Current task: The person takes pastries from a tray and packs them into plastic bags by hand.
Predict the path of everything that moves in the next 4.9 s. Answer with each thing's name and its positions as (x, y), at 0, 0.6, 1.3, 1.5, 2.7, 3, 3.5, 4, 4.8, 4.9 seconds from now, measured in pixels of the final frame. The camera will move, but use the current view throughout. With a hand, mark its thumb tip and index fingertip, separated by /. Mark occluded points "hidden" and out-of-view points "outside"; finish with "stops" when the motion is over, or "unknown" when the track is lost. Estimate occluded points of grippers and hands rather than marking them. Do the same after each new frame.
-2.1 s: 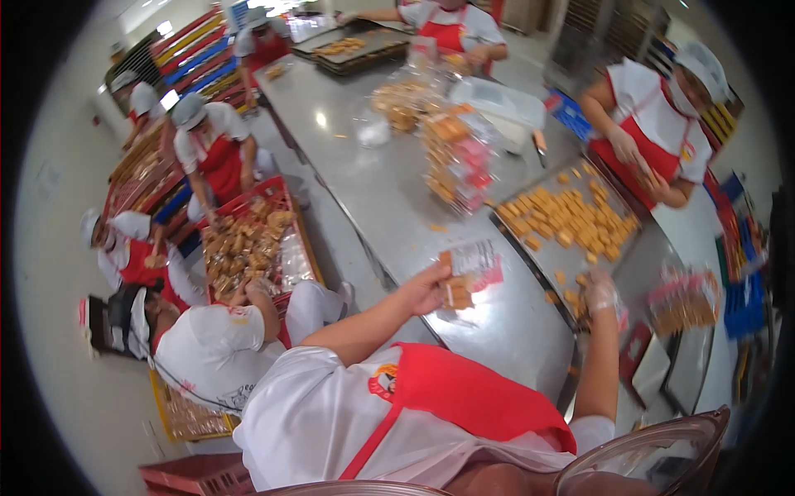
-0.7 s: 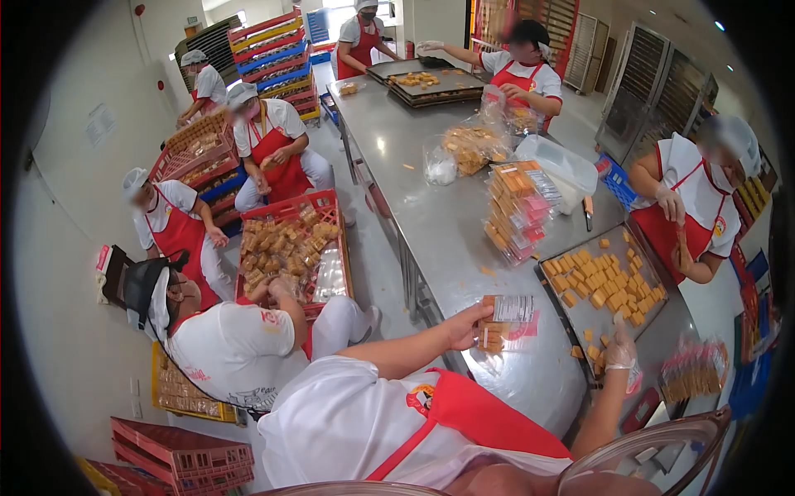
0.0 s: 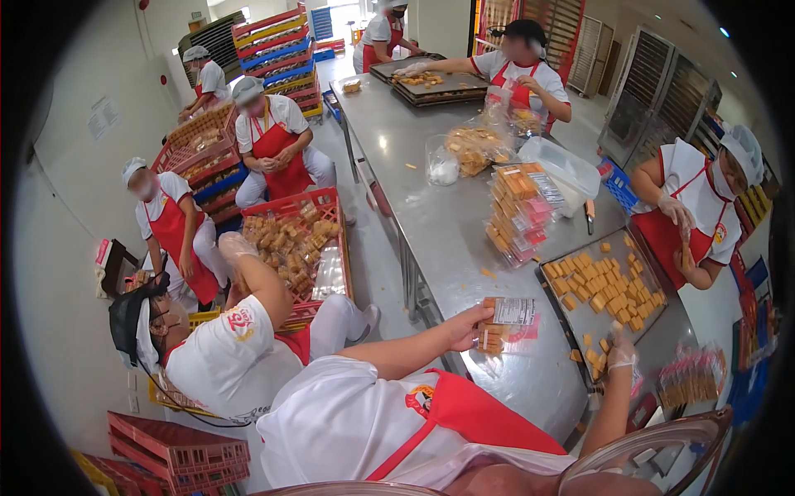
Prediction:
clear labeled plastic bag of pastries: (507, 325) (507, 324) (521, 338) (516, 335) (524, 359) (527, 360) (533, 358) (536, 361) stops
left hand: (492, 309)/(508, 309) (493, 308)/(509, 311) (513, 318)/(519, 317) (508, 312)/(511, 308) (518, 339)/(529, 324) (519, 342)/(533, 325) (523, 340)/(534, 316) (528, 347)/(539, 317) (527, 346)/(536, 315) (526, 353)/(537, 315)
right hand: (617, 333)/(611, 336) (606, 333)/(605, 323) (547, 359)/(546, 351) (545, 366)/(541, 352) (514, 376)/(521, 353) (512, 375)/(521, 351) (529, 379)/(532, 355) (529, 370)/(540, 348) (530, 374)/(532, 358) (530, 375)/(531, 360)

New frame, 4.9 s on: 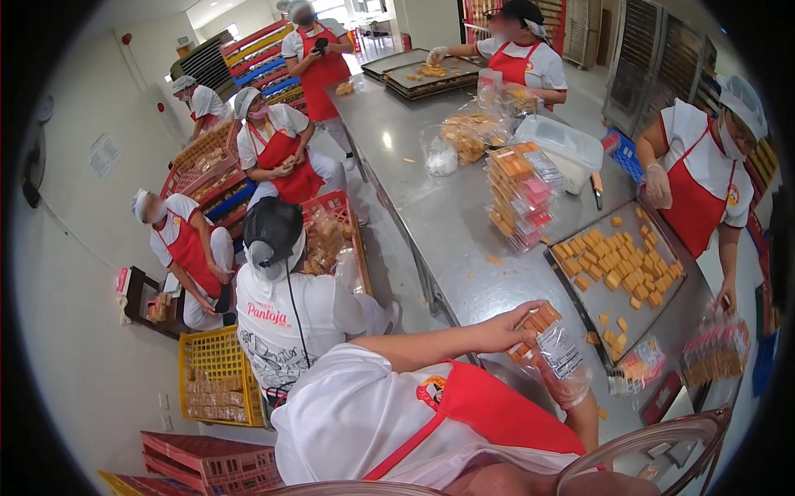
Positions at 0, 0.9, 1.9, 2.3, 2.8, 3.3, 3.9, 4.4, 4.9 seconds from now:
clear labeled plastic bag of pastries: (549, 343) (551, 339) (547, 347) (545, 349) (542, 348) (543, 345) (544, 354) (538, 362) (542, 360)
left hand: (534, 341)/(544, 301) (536, 337)/(547, 297) (536, 326)/(544, 320) (529, 327)/(541, 320) (527, 326)/(540, 320) (527, 327)/(537, 319) (526, 343)/(538, 328) (520, 356)/(530, 339) (527, 364)/(542, 340)
right hand: (539, 363)/(540, 348) (538, 361)/(535, 344) (542, 362)/(555, 332) (536, 362)/(544, 335) (538, 368)/(550, 337) (543, 364)/(549, 335) (554, 363)/(554, 341) (548, 383)/(543, 361) (554, 364)/(551, 347)

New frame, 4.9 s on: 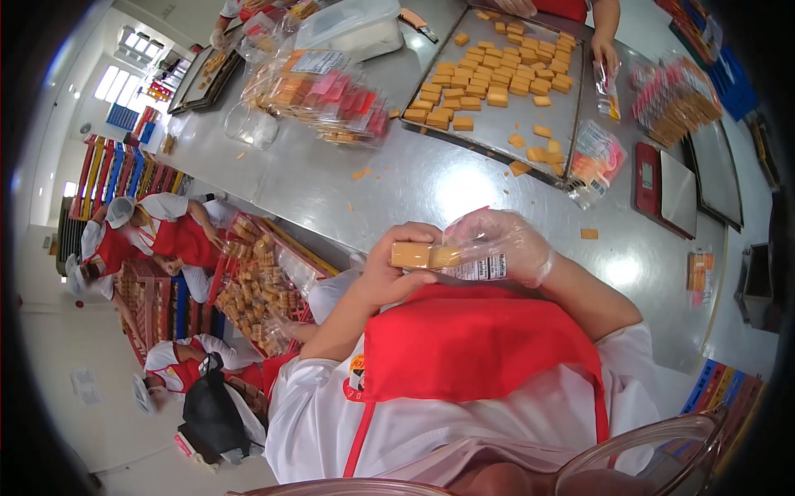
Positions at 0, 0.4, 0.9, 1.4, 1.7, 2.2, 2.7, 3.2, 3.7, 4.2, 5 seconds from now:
clear labeled plastic bag of pastries: (447, 259) (449, 259) (437, 262) (437, 248) (422, 237) (438, 249) (443, 218) (438, 230) (406, 193) (334, 185) (367, 202)
left hand: (434, 274)/(427, 240) (442, 275)/(437, 246) (428, 275)/(418, 249) (425, 253)/(408, 227) (409, 248)/(382, 204) (425, 242)/(392, 179) (421, 220)/(412, 180) (413, 232)/(392, 191) (396, 228)/(351, 169) (323, 206)/(284, 170) (351, 210)/(378, 189)
right hand: (464, 253)/(449, 235) (456, 259)/(450, 257) (441, 277)/(438, 266) (447, 282)/(420, 250) (455, 273)/(424, 237) (461, 230)/(438, 231) (488, 205)/(457, 204) (472, 218)/(443, 216) (461, 212)/(425, 188) (509, 228)/(503, 202) (525, 93)/(524, 87)

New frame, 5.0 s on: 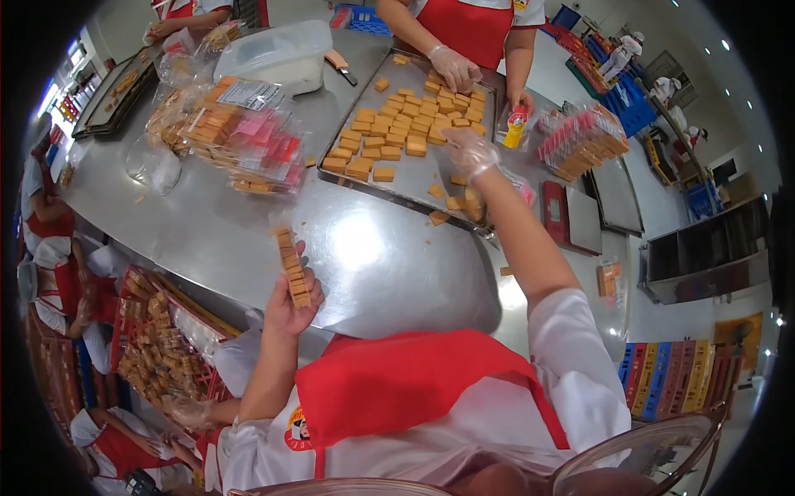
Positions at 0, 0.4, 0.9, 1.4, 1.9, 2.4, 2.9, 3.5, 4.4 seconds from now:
clear labeled plastic bag of pastries: (292, 263) (288, 270) (282, 270) (289, 266) (293, 271) (304, 273) (303, 271) (309, 243) (252, 254)
stack of golden pastries: hidden (438, 138) (434, 146) (458, 178) (451, 156) (459, 154) (418, 148) (378, 212) (397, 216)
left hand: (278, 274)/(302, 247) (275, 278)/(296, 246) (272, 278)/(294, 247) (278, 276)/(298, 247) (281, 281)/(301, 250) (291, 276)/(307, 250) (288, 277)/(306, 251) (312, 273)/(276, 247) (262, 292)/(208, 259)
right hand: (449, 144)/(447, 138) (438, 149)/(441, 144) (437, 155)/(439, 145) (463, 188)/(461, 178) (456, 163)/(456, 155) (459, 161)/(463, 148) (420, 156)/(421, 142) (378, 231)/(380, 194) (403, 233)/(402, 196)

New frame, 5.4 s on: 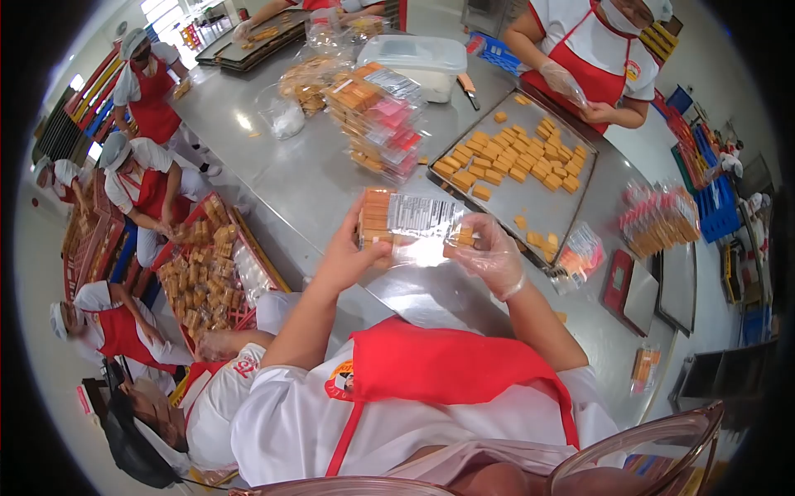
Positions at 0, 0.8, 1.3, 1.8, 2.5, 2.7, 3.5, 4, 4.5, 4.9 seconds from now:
clear labeled plastic bag of pastries: (407, 223) (400, 235) (397, 237) (404, 249) (417, 243) (413, 244) (403, 241) (391, 238) stops
stack of golden pastries: (460, 238) (456, 255) (449, 267) (414, 272) (405, 261) (401, 261) hidden hidden hidden hidden
stack of golden pastries: hidden hidden hidden hidden hidden hidden hidden hidden (473, 179) (493, 195)
left hand: (390, 248)/(371, 198) (386, 259)/(376, 212) (387, 266)/(363, 217) (387, 246)/(395, 231) (381, 238)/(406, 225) (379, 234)/(404, 226) (378, 245)/(398, 232) (373, 242)/(388, 228) stops
right hand: (457, 255)/(461, 224) (467, 265)/(464, 233) (454, 281)/(454, 247) (439, 272)/(426, 267) (413, 281)/(415, 243) (404, 283)/(405, 237) (410, 270)/(413, 260) (481, 194)/(486, 197) (477, 186)/(479, 183) (497, 208)/(503, 198)

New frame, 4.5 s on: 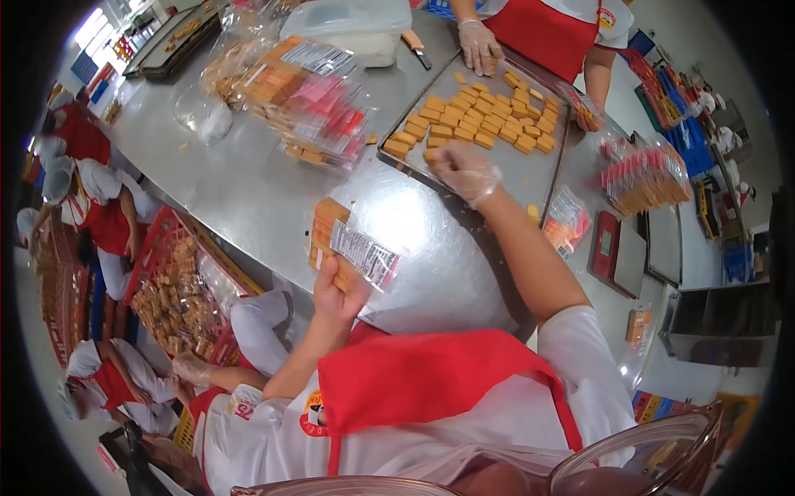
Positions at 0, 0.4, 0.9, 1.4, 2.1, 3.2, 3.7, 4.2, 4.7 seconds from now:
clear labeled plastic bag of pastries: (350, 248) (352, 248) (354, 247) (357, 248) (355, 248) (365, 224) (368, 233) (372, 252) (361, 262)
stack of golden pastries: (434, 156) (460, 172) (470, 179) (474, 180) (452, 146) (410, 252) (375, 261) (375, 273) hidden
left hand: (329, 261)/(344, 234) (331, 259)/(344, 234) (332, 259)/(345, 234) (337, 260)/(347, 235) (331, 259)/(350, 235) (337, 237)/(340, 208) (352, 252)/(356, 216) (344, 273)/(367, 234) (356, 288)/(360, 247)
right hand: (439, 164)/(441, 160) (467, 187)/(473, 175) (474, 190)/(476, 174) (479, 193)/(471, 176) (444, 158)/(455, 139) (413, 275)/(416, 226) (393, 277)/(404, 202) (421, 286)/(403, 259) (461, 157)/(459, 150)

